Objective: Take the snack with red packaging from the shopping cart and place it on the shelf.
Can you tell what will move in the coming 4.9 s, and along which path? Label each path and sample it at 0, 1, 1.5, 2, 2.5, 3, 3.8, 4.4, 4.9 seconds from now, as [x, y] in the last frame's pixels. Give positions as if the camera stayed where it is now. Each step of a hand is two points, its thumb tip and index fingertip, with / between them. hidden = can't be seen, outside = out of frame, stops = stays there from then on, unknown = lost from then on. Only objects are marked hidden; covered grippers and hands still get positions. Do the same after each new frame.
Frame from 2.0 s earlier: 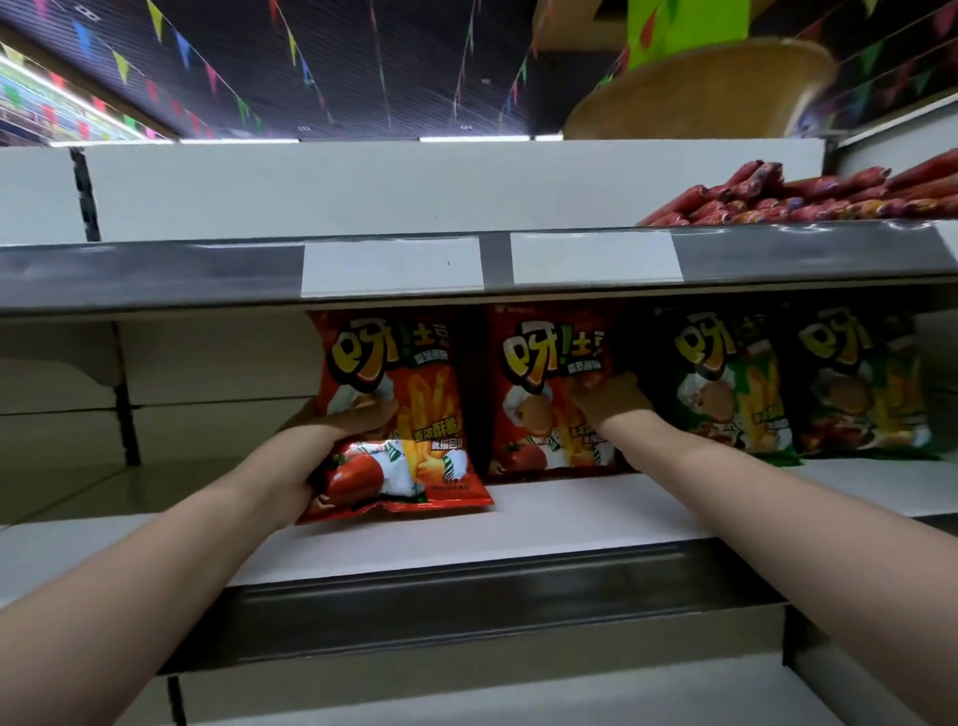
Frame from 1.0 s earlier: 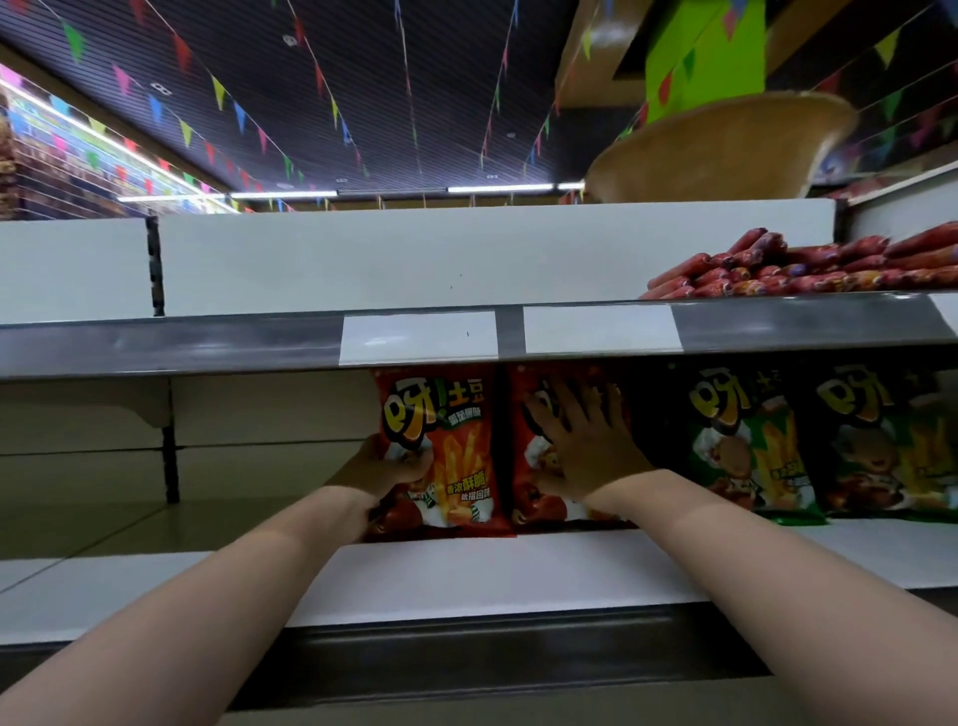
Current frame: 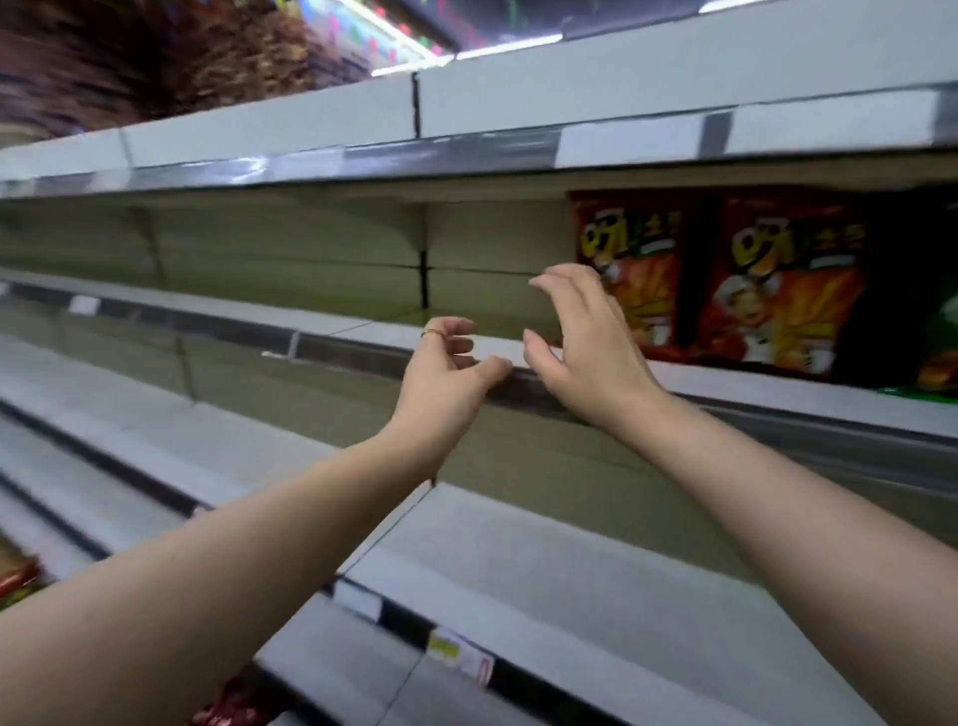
red potato snack bag: hidden [66, 699] [66, 699] [66, 699] [66, 699] [63, 691] outside outside outside
left hand: [504, 357]/[478, 323] outside outside outside outside outside outside outside outside
right hand: [526, 335]/[535, 293] outside outside outside outside/[29, 594] outside/[48, 655] outside outside outside

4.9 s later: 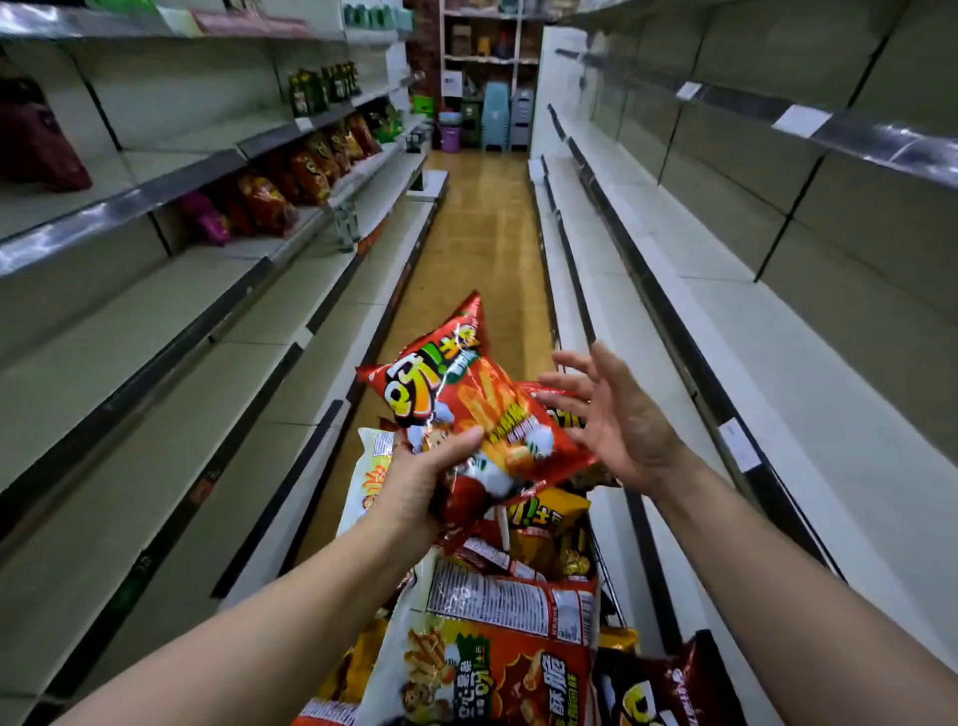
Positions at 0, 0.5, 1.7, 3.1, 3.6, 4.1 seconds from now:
red potato snack bag: [472, 419] [482, 423] [500, 447] [843, 589] hidden hidden
red potato snack bag: [561, 416] [561, 416] [581, 402] hidden hidden hidden
left hand: [494, 439]/[469, 413] [495, 438]/[477, 416] [513, 448]/[501, 455] unknown
right hand: [586, 358]/[539, 357] [489, 431]/[495, 395] [552, 416]/[603, 392] unknown

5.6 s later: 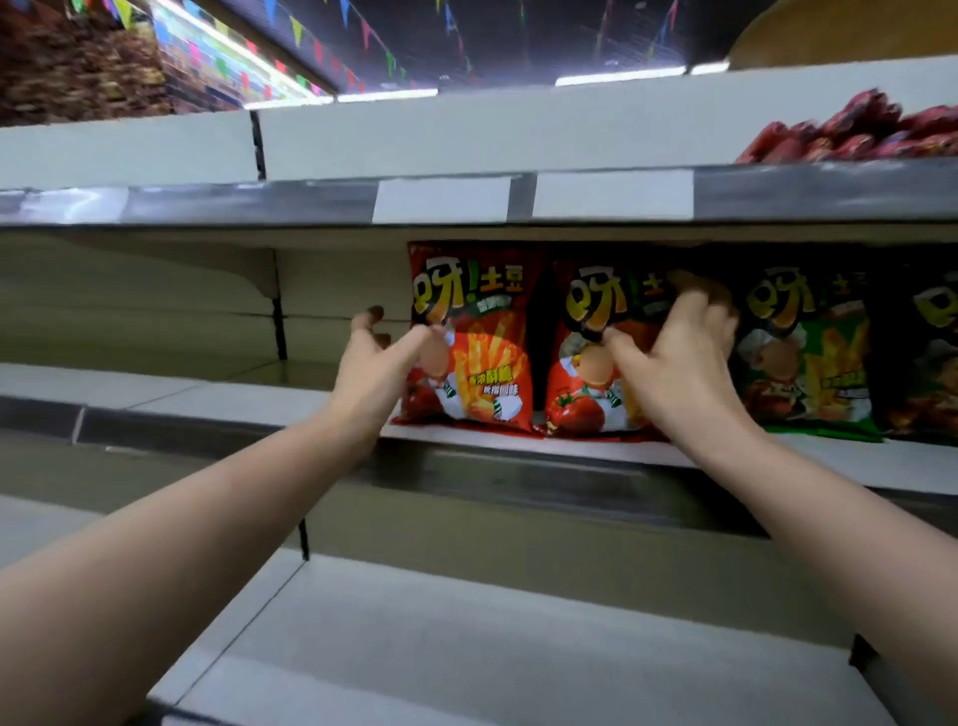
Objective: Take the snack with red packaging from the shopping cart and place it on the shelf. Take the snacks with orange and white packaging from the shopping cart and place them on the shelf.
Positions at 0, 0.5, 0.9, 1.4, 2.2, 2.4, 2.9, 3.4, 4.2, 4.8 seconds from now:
left hand: [441, 326]/[385, 306] [197, 449]/[152, 399] outside unknown
right hand: [600, 328]/[648, 316] [192, 429]/[224, 356] outside outside outside outside outside outside outside outside

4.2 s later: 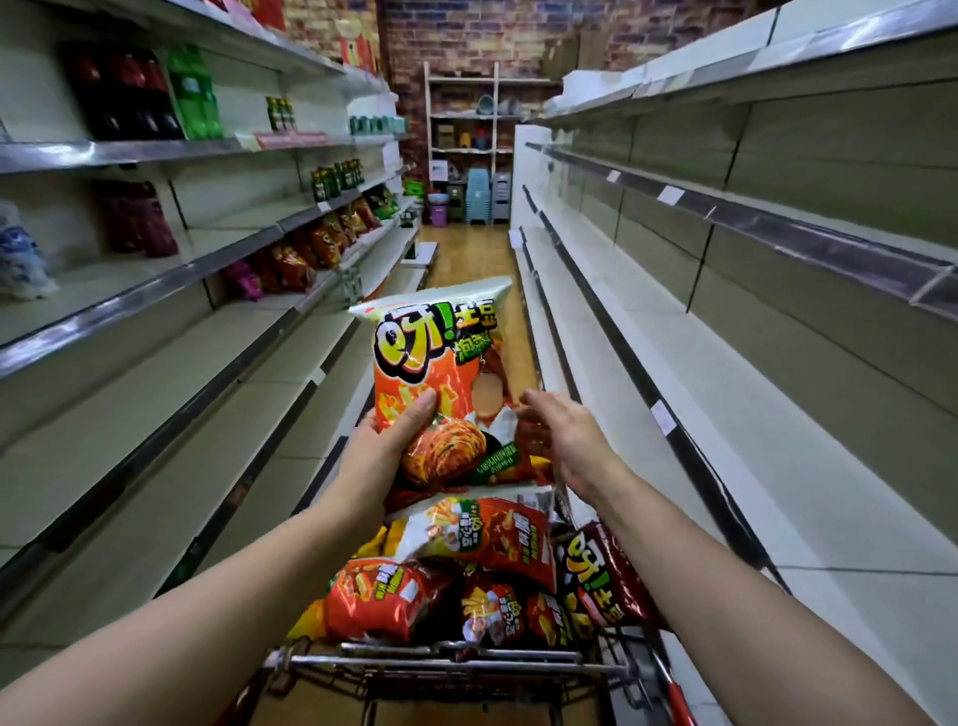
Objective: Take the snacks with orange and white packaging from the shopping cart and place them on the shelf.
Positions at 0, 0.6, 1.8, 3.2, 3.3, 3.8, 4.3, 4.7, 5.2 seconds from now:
orange and white snack bag: [442, 389] [365, 388] [935, 263] outside outside outside outside outside outside
orange and white snack bag: [476, 531] [458, 520] outside hidden hidden hidden hidden hidden hidden
left hand: [436, 401]/[441, 400] [385, 409]/[385, 414] [892, 275]/[898, 303] outside outside outside outside outside outside
right hand: [523, 391]/[510, 402] [464, 535]/[472, 462] outside unknown

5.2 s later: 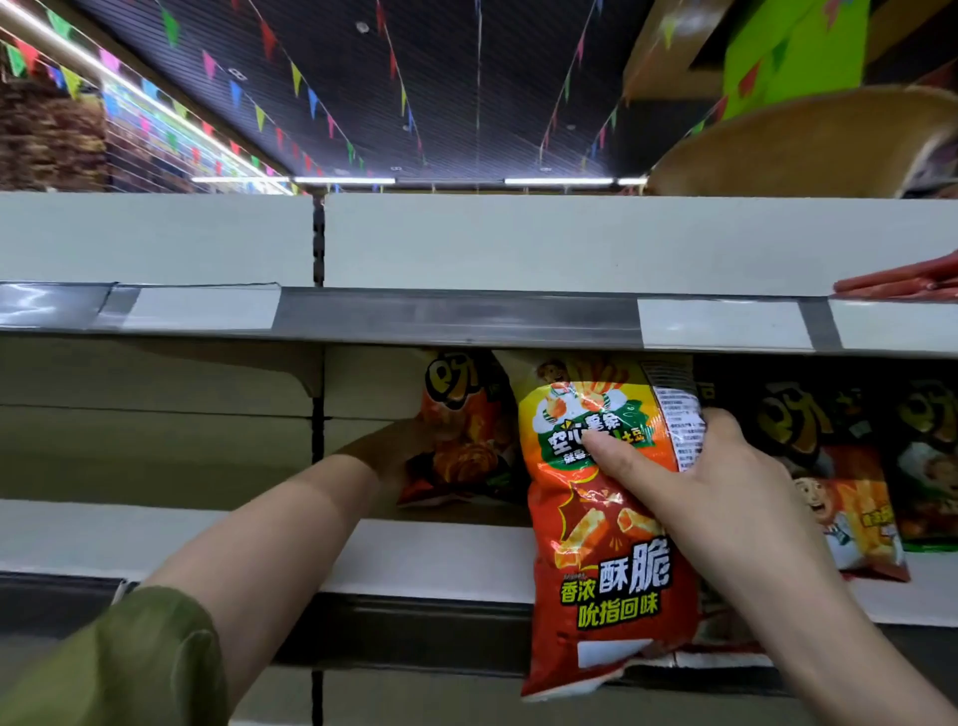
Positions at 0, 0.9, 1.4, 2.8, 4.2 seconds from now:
orange and white snack bag: [611, 516] [595, 511] [600, 521] outside [465, 440]
left hand: [475, 426]/[467, 423] [475, 419]/[431, 425] [464, 427]/[429, 421] [485, 493]/[403, 441] [458, 462]/[448, 417]
right hand: [593, 436]/[659, 426] [577, 430]/[657, 423] [575, 428]/[655, 432] outside/[531, 528] [496, 437]/[515, 426]

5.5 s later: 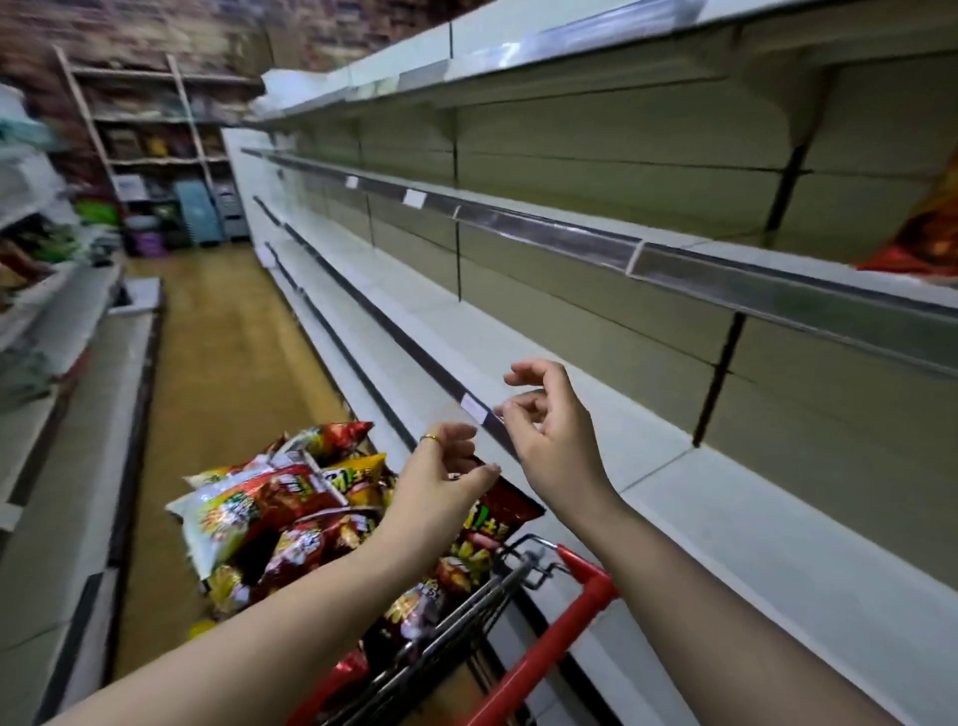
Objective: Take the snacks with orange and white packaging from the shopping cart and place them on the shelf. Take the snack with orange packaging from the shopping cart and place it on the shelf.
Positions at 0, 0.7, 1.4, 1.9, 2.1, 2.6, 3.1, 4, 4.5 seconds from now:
orange and white snack bag: [322, 686] [322, 686] [322, 686] [322, 686] [322, 686] [322, 686] [322, 686] [213, 460] [194, 312]
shopping cart with red handle: [367, 569] [367, 569] [361, 598] [340, 532] [334, 503] [325, 463] [316, 462] stops
left hand: [497, 461]/[482, 428] [456, 691]/[419, 650] outside [311, 651]/[302, 652] [298, 593]/[291, 601] [288, 527]/[281, 537] [276, 489]/[266, 493] [197, 445]/[191, 446] [178, 334]/[189, 358]
right hand: [507, 398]/[505, 369] [507, 619]/[491, 578] [504, 670]/[496, 646] [436, 576]/[436, 563] [414, 537]/[415, 525] [391, 487]/[395, 481] [359, 447]/[359, 434] [263, 485]/[240, 448] [253, 347]/[262, 354]

